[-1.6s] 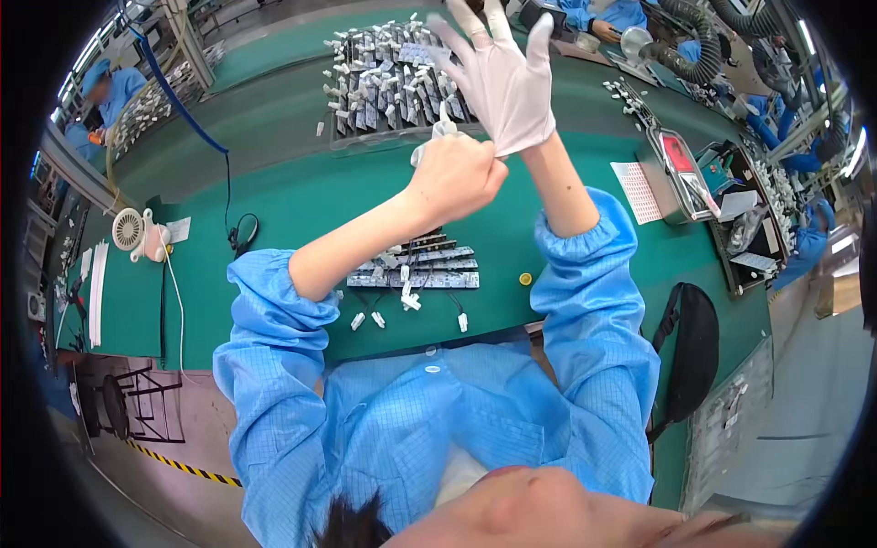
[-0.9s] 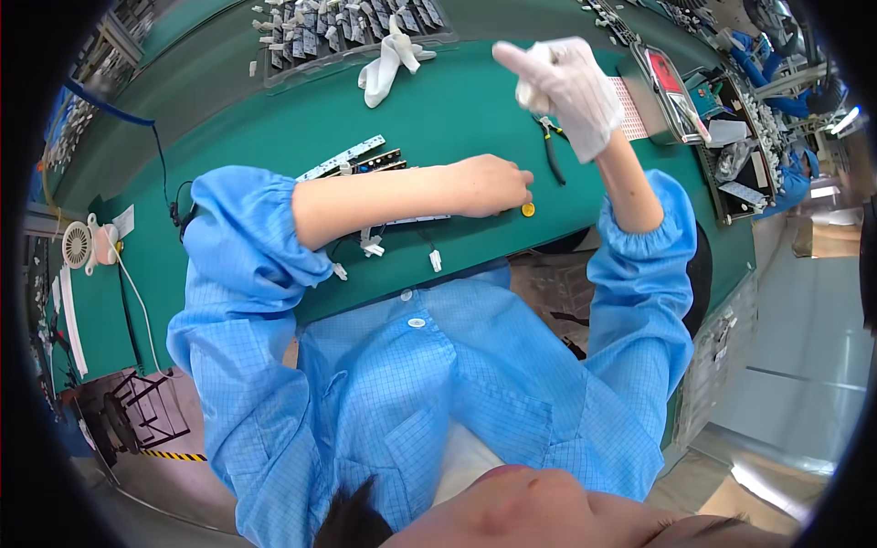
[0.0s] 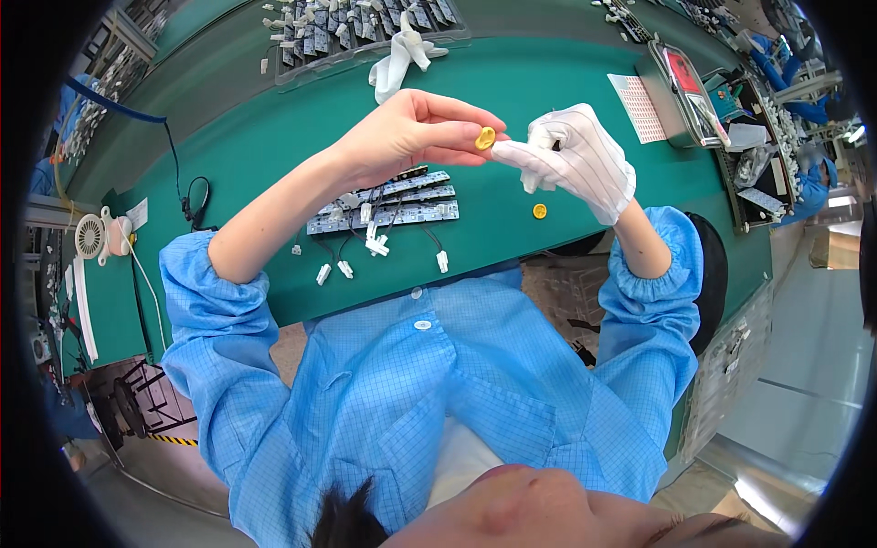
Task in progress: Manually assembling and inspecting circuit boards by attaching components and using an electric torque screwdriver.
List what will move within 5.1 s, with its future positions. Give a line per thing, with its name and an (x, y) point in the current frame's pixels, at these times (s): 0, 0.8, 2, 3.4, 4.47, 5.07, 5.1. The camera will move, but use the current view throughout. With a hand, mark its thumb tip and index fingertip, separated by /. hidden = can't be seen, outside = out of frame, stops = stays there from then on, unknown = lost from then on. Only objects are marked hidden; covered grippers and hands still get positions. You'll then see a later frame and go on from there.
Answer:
yellow finger cot: (485, 138) (497, 159) (526, 175) (468, 184) (417, 161) hidden hidden
left hand: (483, 132)/(498, 130) (493, 151)/(513, 149) (523, 166)/(528, 168) (452, 197)/(474, 173) (458, 182)/(468, 132) (409, 175)/(406, 157) (408, 174)/(406, 158)
right hand: (499, 150)/(536, 175) (518, 165)/(558, 190) (582, 215)/(564, 195) (475, 200)/(531, 197) (404, 123)/outside (411, 178)/(372, 80) (412, 178)/(373, 88)

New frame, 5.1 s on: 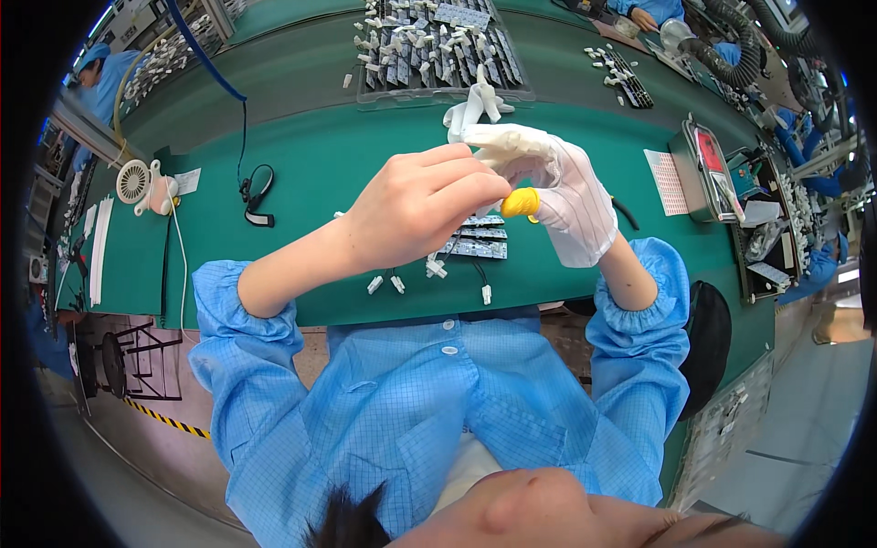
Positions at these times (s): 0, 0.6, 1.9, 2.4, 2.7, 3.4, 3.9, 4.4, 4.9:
bunch of circuit board strips with white connectors: (623, 79) (623, 79) (623, 79) (623, 79) (594, 51) (573, 38) (415, 139) (415, 148) (415, 148)
white work glove: (473, 108) (473, 108) (473, 108) (473, 108) (479, 99) (341, 89) (312, 81) (422, 92) (489, 58)
left hand: (493, 207)/(500, 192) (499, 233)/(496, 212) (396, 158)/(395, 148) (429, 133)/(427, 124) (453, 121)/(447, 116) (311, 78)/(320, 86) (272, 69)/(287, 67) (418, 52)/(405, 62) (719, 250)/(745, 64)
right hand: (499, 210)/(478, 130) (486, 152)/(477, 86) (524, 111)/(527, 67) (596, 95)/(621, 68) (601, 87)/(612, 78) (586, 72)/(585, 65) (463, 158)/(438, 106) (442, 76)/(438, 71) (515, 34)/(507, 46)

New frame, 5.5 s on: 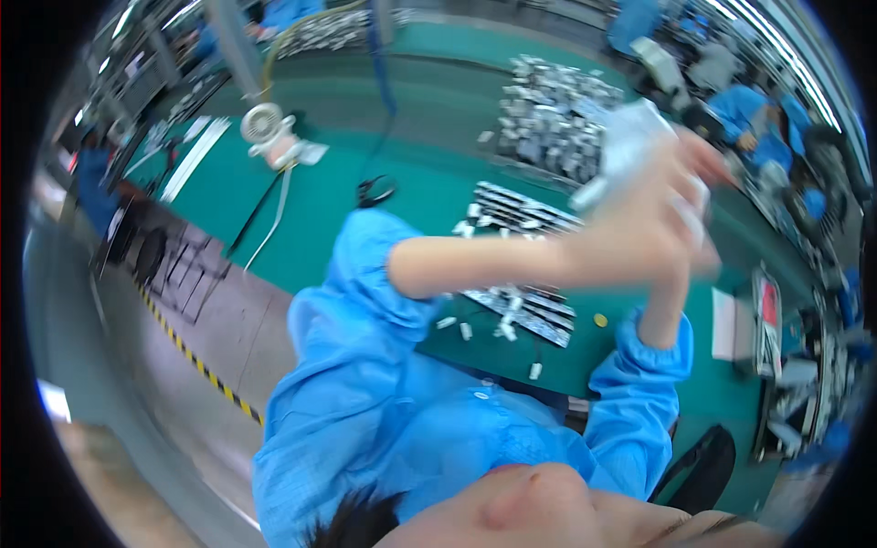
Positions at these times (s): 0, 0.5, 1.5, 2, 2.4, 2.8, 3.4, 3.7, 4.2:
white work glove: (628, 144) (554, 148) (574, 153) (543, 153) (565, 143) (568, 163) (572, 166) (538, 165) hidden
left hand: (696, 247)/(710, 175) (515, 123)/(528, 122) (555, 155)/(566, 159) (561, 174)/(553, 174) (585, 143)/(590, 128) (597, 147)/(599, 169) (603, 160)/(602, 136) (565, 155)/(575, 119) (500, 86)/(550, 73)
right hand: (648, 153)/(642, 145) (551, 176)/(555, 148) (587, 186)/(595, 191) (555, 197)/(564, 200) (564, 199)/(573, 205) (555, 201)/(568, 206) (539, 223)/(544, 222) (519, 226)/(530, 228) (511, 221)/(526, 215)

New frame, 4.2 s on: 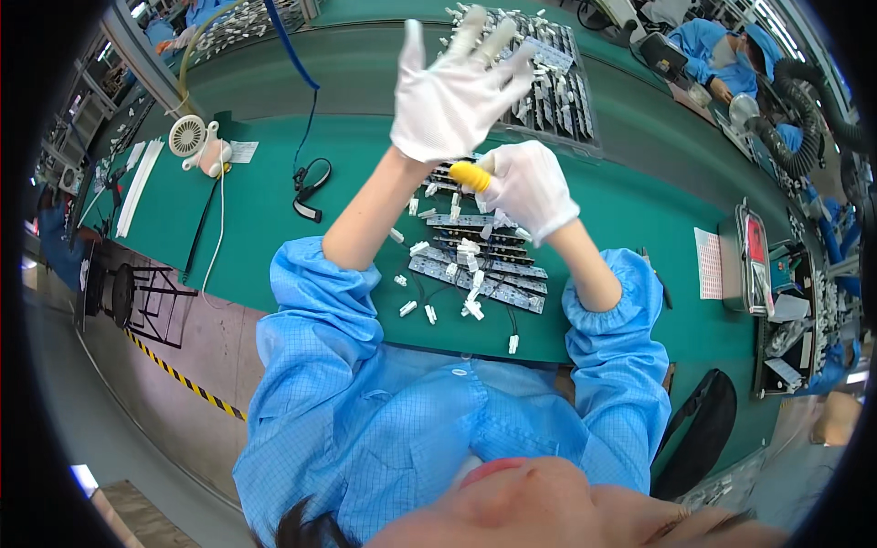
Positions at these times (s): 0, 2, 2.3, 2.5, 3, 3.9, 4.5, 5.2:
yellow finger cot: (578, 276) (578, 276) (578, 276) (578, 276) (575, 221) (535, 214) (525, 199) (512, 181)
left hand: (432, 36)/(491, 15) (561, 118)/(558, 62) (542, 113)/(548, 85) (541, 174)/(538, 170) (524, 229)/(497, 227) (523, 224)/(479, 218) (545, 196)/(581, 170) (516, 183)/(511, 150)
right hand: (465, 183)/(482, 173) (492, 197)/(508, 190) (572, 247)/(551, 202) (587, 277)/(584, 224) (579, 222)/(611, 174) (544, 219)/(599, 145) (527, 197)/(566, 138) (504, 192)/(517, 146)

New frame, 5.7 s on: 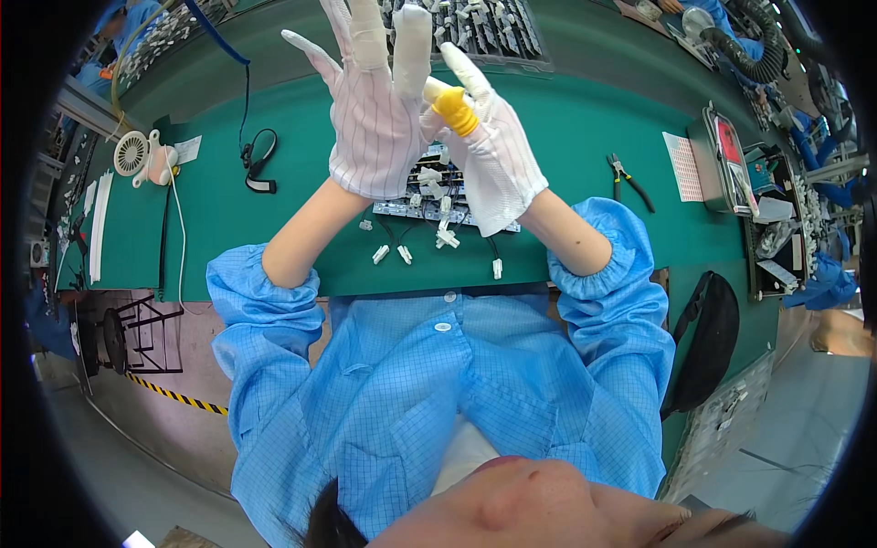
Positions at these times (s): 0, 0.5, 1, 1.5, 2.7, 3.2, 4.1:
left hand: (482, 105)/(426, 9) (423, 103)/(430, 90) (331, 71)/(496, 104) (319, 80)/(441, 63) (415, 238)/(407, 71) (453, 188)/(451, 109) (491, 161)/(541, 126)
right hand: (445, 98)/(410, 91) (474, 127)/(526, 38) (471, 135)/(487, 19) (455, 120)/(418, 61) (473, 164)/(507, 38) (485, 121)/(557, 15) (385, 213)/(334, 190)

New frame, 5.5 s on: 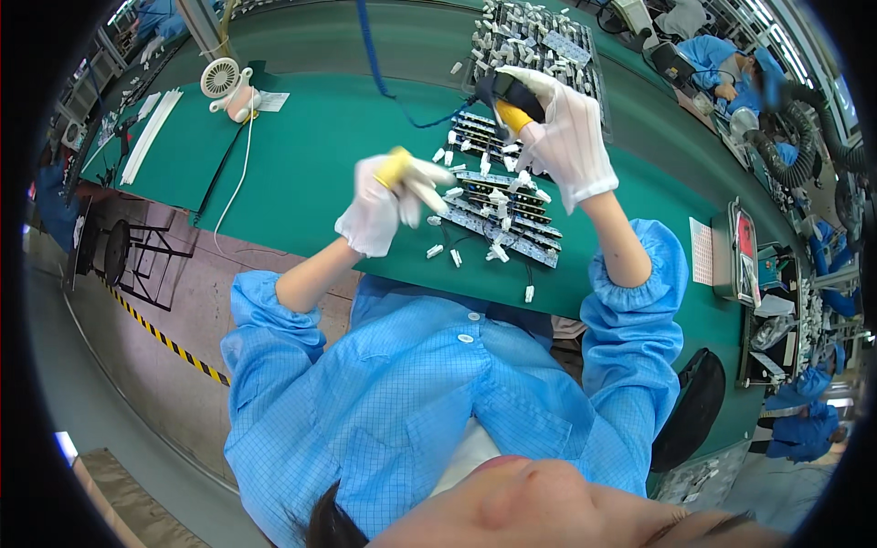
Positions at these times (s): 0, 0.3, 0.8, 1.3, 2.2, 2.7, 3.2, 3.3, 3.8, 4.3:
black anti-static wrist strap with blue cord: (510, 99) (506, 105) (488, 141) (506, 120) (435, 126) (394, 109) (403, 105) (407, 106) (413, 81) (458, 50)
left hand: (400, 160)/(434, 162) (463, 177)/(484, 131) (468, 156)/(494, 190) (452, 147)/(492, 119) (448, 109)/(471, 90) (381, 99)/(389, 105) (412, 102)/(429, 106) (414, 109)/(424, 118) (422, 88)/(436, 83) (467, 48)/(482, 47)
right hand: (515, 111)/(506, 74) (506, 116)/(500, 68) (482, 168)/(475, 99) (520, 134)/(511, 74) (478, 155)/(485, 159) (461, 149)/(472, 148) (463, 144)/(466, 143) (473, 144)/(467, 141) (481, 116)/(486, 131) (496, 72)/(505, 79)

